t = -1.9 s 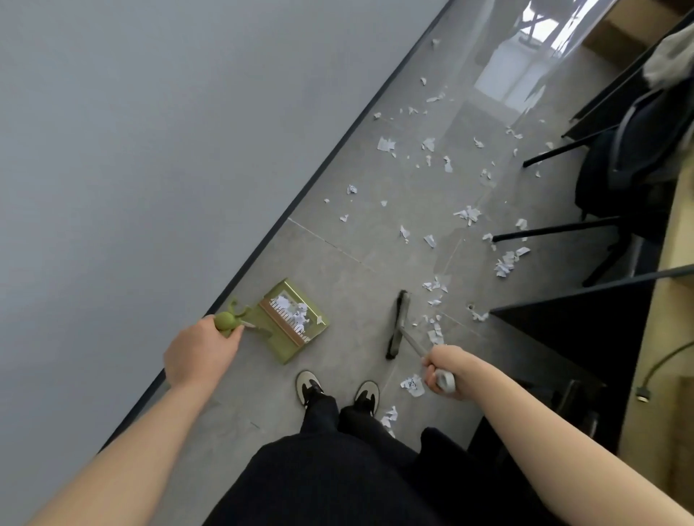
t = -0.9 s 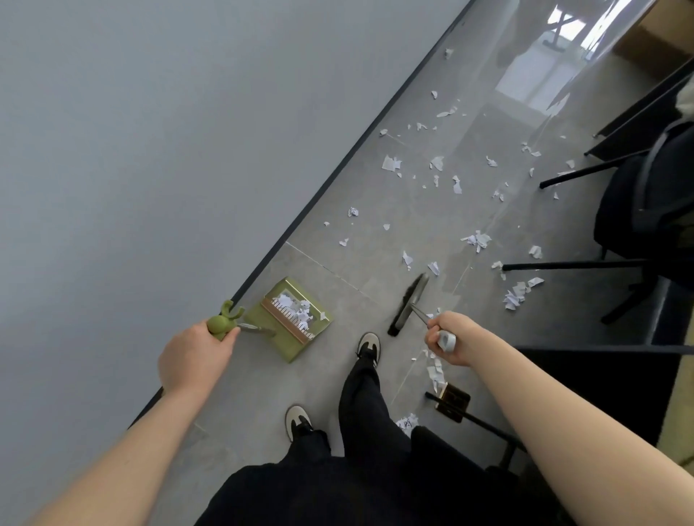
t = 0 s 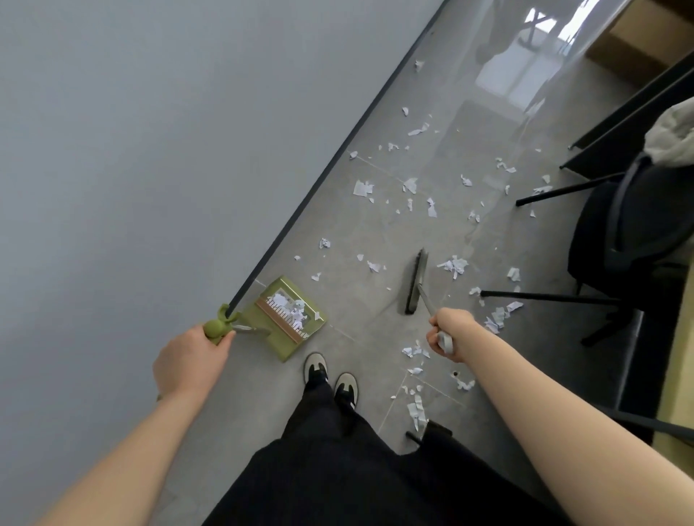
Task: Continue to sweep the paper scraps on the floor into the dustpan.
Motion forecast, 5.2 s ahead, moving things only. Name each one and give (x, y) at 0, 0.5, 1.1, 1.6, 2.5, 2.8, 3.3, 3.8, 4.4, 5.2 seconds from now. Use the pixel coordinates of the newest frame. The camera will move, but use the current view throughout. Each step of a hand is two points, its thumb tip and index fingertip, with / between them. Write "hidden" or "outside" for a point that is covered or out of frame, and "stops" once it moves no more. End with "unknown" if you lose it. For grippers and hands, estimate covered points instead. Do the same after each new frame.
green long-handled dustpan: (282, 319) (276, 300) (253, 292) (276, 279) (310, 289) (294, 294) (277, 303) (276, 307) (299, 268) (383, 157)
grey broom: (423, 294) (393, 288) (342, 252) (365, 220) (377, 225) (359, 243) (332, 282) (340, 274) (382, 243) (470, 142)
bunch of white paper scraps: (287, 309) (284, 290) (257, 283) (278, 269) (314, 281) (296, 285) (280, 293) (280, 298) (305, 260) (389, 151)
left hand: (230, 330)/(215, 343) (226, 309)/(210, 322) (216, 304)/(205, 323) (242, 300)/(234, 321) (275, 307)/(265, 323) (254, 315)/(243, 330) (239, 321)/(225, 334) (241, 323)/(232, 340) (265, 275)/(254, 294) (349, 161)/(338, 176)
right hand: (438, 328)/(437, 321) (409, 316)/(402, 309) (369, 280)/(365, 273) (398, 242)/(393, 247) (417, 243)/(417, 251) (393, 266)/(387, 266) (384, 293)/(383, 300) (393, 292)/(392, 295) (432, 264)/(429, 259) (494, 164)/(496, 157)

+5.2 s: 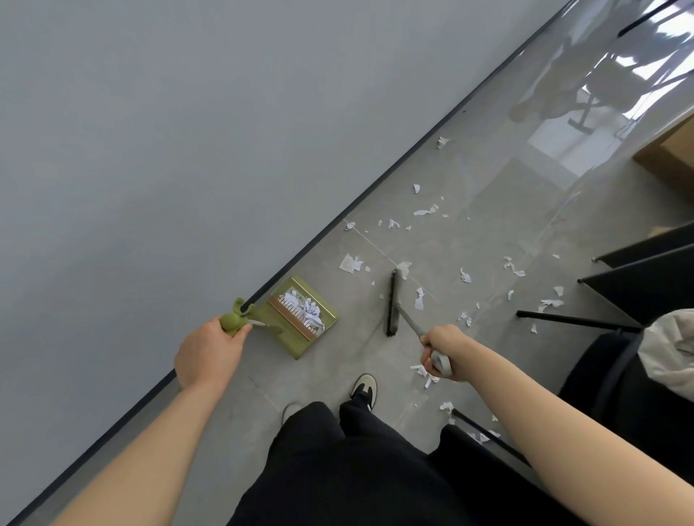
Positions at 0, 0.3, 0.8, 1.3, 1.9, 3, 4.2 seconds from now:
green long-handled dustpan: (294, 317) (310, 288) (304, 250) (312, 229) (347, 222) (334, 264) (324, 270)
grey broom: (404, 314) (418, 295) (386, 242) (412, 206) (430, 174) (410, 221) (380, 253)
bunch of white paper scraps: (303, 309) (318, 282) (312, 245) (319, 224) (352, 216) (339, 257) (327, 263)
left hand: (244, 322)/(229, 336) (264, 289)/(246, 302) (267, 247)/(254, 259) (280, 225)/(268, 236) (317, 228)/(306, 243) (301, 272)/(291, 284) (286, 283)/(277, 296)
right hand: (426, 348)/(427, 343) (434, 319)/(431, 311) (403, 261)/(402, 252) (427, 230)/(426, 223) (458, 193)/(454, 189) (445, 242)/(439, 246) (429, 266)/(422, 280)

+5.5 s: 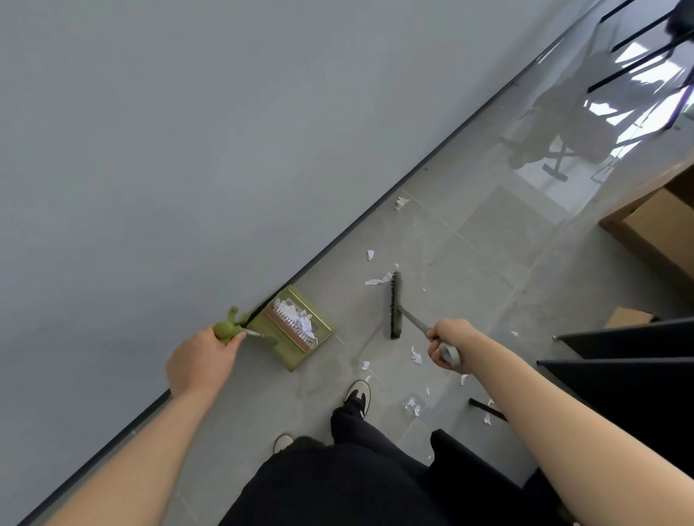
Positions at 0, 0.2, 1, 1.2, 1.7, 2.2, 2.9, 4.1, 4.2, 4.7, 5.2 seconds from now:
green long-handled dustpan: (291, 328) (317, 304) (356, 233) (367, 219) (392, 198) (396, 210) (351, 268) (352, 312) (356, 310) (340, 298) (296, 287)
grey broom: (409, 317) (441, 302) (452, 246) (458, 221) (472, 159) (465, 161) (431, 247) (442, 304) (438, 303) (432, 306) (397, 348)
bunch of white paper scraps: (296, 320) (324, 297) (364, 228) (373, 214) (396, 192) (399, 204) (358, 263) (361, 307) (364, 305) (348, 295) (305, 286)
left hand: (239, 331)/(220, 346) (271, 309)/(254, 323) (315, 233)/(301, 243) (326, 222)/(314, 233) (357, 214)/(350, 227) (362, 230)/(357, 237) (315, 273)/(299, 286) (311, 306)/(291, 315) (311, 305)/(292, 312) (298, 286)/(276, 295) (262, 270)/(240, 274)
right hand: (438, 343)/(433, 334) (462, 328)/(461, 320) (466, 266)/(464, 259) (472, 241)/(470, 233) (489, 177)/(486, 174) (484, 184)/(484, 183) (484, 277)/(470, 278) (464, 342)/(468, 341) (464, 336)/(466, 335) (449, 347)/(448, 344) (397, 400)/(393, 403)

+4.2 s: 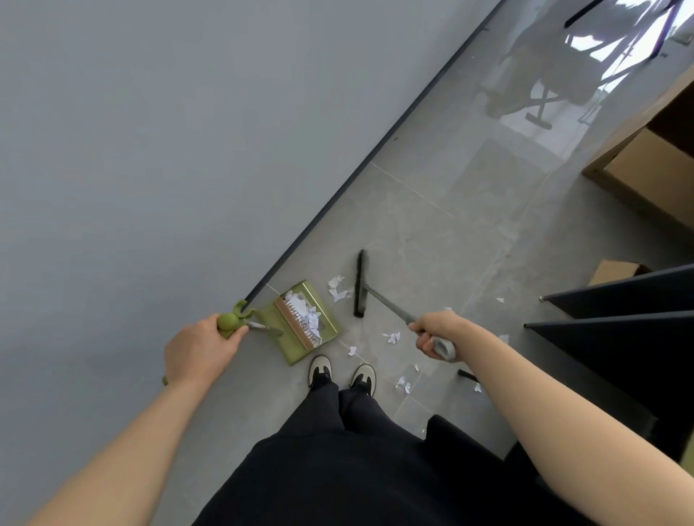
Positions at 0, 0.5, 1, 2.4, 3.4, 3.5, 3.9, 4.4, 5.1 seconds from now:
green long-handled dustpan: (297, 322) (278, 312) (230, 306) (232, 308) (236, 305) (231, 305) (245, 301) (322, 285) (453, 274)
grey broom: (385, 302) (380, 305) (345, 355) (306, 321) (293, 326) (277, 335) (292, 339) (392, 340) (562, 353)
bunch of white paper scraps: (305, 316) (286, 308) (239, 304) (242, 305) (246, 299) (240, 300) (256, 296) (331, 283) (462, 273)
left hand: (245, 325)/(226, 335) (228, 307)/(207, 319) (190, 294)/(166, 302) (202, 302)/(180, 307) (202, 295)/(187, 302) (203, 295)/(190, 302) (220, 287)/(206, 292) (284, 266)/(268, 269) (412, 246)/(395, 242)
right hand: (414, 334)/(414, 333) (399, 348)/(398, 344) (346, 410)/(343, 413) (308, 364)/(304, 358) (317, 386)/(313, 378) (306, 395)/(299, 387) (315, 405)/(319, 391) (394, 399)/(397, 389) (549, 388)/(556, 378)

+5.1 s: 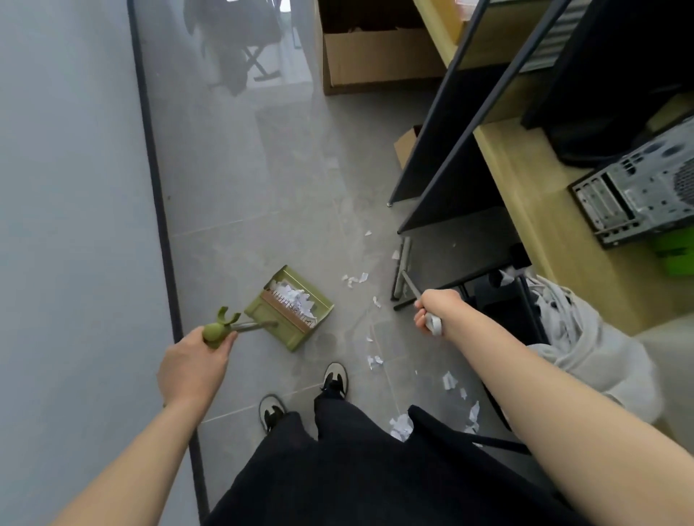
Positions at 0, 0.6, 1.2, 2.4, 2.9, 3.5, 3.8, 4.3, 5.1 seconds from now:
green long-handled dustpan: (288, 308) (319, 256) (319, 245) (261, 284) (246, 334) (184, 456) (173, 484) (181, 497) (257, 481)
grey broom: (408, 280) (457, 240) (451, 229) (385, 226) (358, 270) (301, 383) (290, 384) (301, 414) (424, 457)
bunch of white paper scraps: (294, 299) (325, 249) (325, 239) (265, 276) (251, 325) (192, 444) (181, 472) (190, 485) (266, 472)
left hand: (231, 329)/(217, 337) (268, 269)/(252, 278) (266, 263)/(249, 276) (200, 312)/(189, 331) (186, 367)/(173, 390) (125, 491)/outside outside outside (199, 494)/(176, 514)
right hand: (424, 312)/(420, 302) (458, 266)/(458, 256) (451, 259)/(451, 253) (409, 251)/(406, 249) (392, 299)/(390, 295) (356, 410)/(351, 409) (338, 419)/(333, 423) (369, 444)/(366, 426) (478, 514)/(475, 512)

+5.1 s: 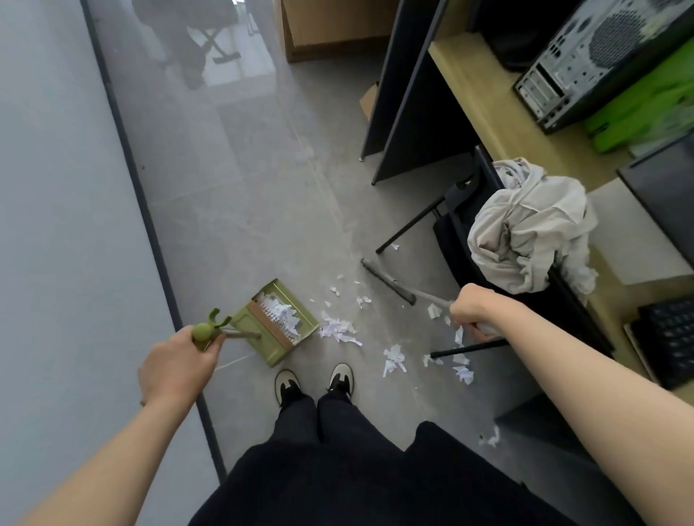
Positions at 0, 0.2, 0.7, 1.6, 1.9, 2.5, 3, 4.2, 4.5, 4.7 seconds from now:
green long-handled dustpan: (273, 322) (289, 317) (304, 314) (248, 406) (238, 435) (256, 409) (252, 394) (260, 423) stops
grey broom: (414, 293) (436, 286) (435, 266) (373, 358) (364, 377) (380, 306) (358, 303) (355, 417) (336, 421) (318, 443)
bunch of white paper scraps: (281, 314) (297, 310) (311, 308) (256, 397) (247, 425) (263, 400) (260, 386) (269, 417) (270, 416) (270, 411)
left hand: (224, 330)/(205, 349) (237, 327)/(219, 343) (251, 334)/(235, 353) (196, 428)/(173, 452) (190, 451)/(166, 476) (203, 449)/(180, 481) (208, 433)/(183, 463) (215, 429)/(192, 437) stops
right hand: (463, 322)/(460, 322) (470, 318)/(469, 318) (459, 303)/(462, 302) (424, 402)/(417, 407) (430, 416)/(421, 416) (415, 334)/(409, 328) (404, 332)/(402, 342) (395, 473)/(390, 460) (383, 487)/(374, 487) (382, 505)/(371, 499)

